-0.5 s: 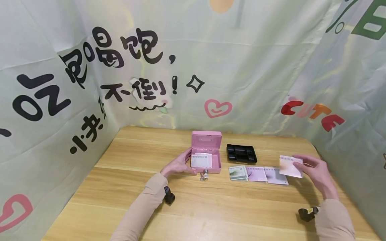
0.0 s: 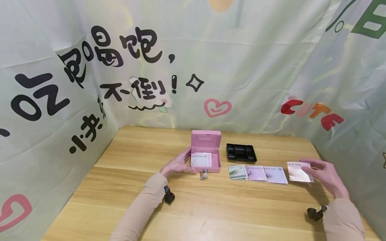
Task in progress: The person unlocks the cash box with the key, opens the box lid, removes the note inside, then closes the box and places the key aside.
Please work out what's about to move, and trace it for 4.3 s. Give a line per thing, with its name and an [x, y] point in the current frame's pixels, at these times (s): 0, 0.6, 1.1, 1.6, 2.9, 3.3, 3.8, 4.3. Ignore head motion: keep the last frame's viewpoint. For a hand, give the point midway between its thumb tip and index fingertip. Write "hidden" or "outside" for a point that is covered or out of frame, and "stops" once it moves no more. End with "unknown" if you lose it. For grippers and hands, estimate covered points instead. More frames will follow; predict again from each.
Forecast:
right hand: [304, 166] [302, 170] [303, 169] [293, 160] [216, 155] [210, 156] [207, 157] [207, 157]

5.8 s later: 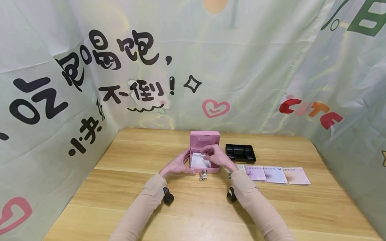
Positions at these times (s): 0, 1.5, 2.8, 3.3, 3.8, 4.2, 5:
folded pale green banknote: [200, 161] [203, 154] [222, 174] [232, 181] [238, 188] [240, 191] [240, 192]
right hand: [205, 156] [212, 150] [232, 168] [240, 174] [245, 180] [246, 184] [245, 185]

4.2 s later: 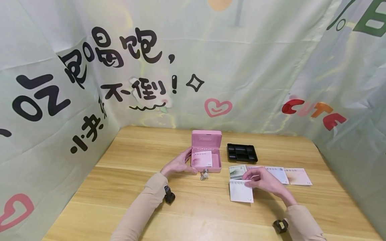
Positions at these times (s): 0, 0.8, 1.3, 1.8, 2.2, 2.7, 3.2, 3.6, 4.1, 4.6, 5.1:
right hand: [247, 184] [247, 186] [247, 184] [247, 184] [251, 185] [252, 184] [252, 183] [249, 176] [233, 162] [219, 156] [215, 154]

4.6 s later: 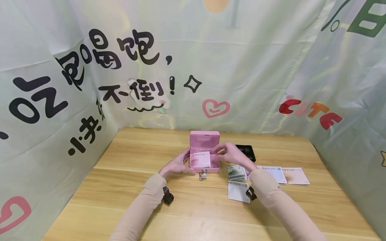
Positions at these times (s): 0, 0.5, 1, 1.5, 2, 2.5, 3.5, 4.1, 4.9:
folded pink banknote: [200, 159] [200, 159] [200, 160] [199, 158] [198, 158] [198, 158] [204, 154] [214, 158] [229, 169]
right hand: [217, 156] [213, 155] [211, 155] [209, 153] [206, 152] [203, 154] [211, 149] [222, 152] [237, 162]

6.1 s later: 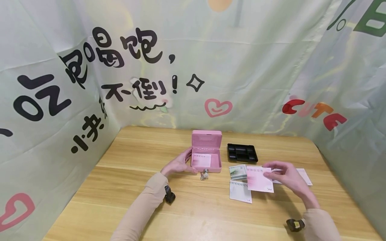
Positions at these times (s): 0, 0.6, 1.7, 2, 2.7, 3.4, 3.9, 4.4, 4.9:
folded pink banknote: [260, 179] [265, 185] [263, 191] [263, 192] [264, 193] [265, 196] stops
right hand: [268, 172] [272, 177] [271, 184] [271, 185] [272, 185] [276, 182] [277, 174] [261, 163] [240, 156]

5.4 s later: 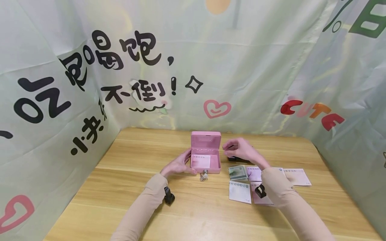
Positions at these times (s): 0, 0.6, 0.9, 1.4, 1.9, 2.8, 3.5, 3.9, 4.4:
right hand: [227, 152] [218, 152] [213, 154] [209, 158] [207, 160] [207, 160] [207, 156] [208, 156] [210, 152]

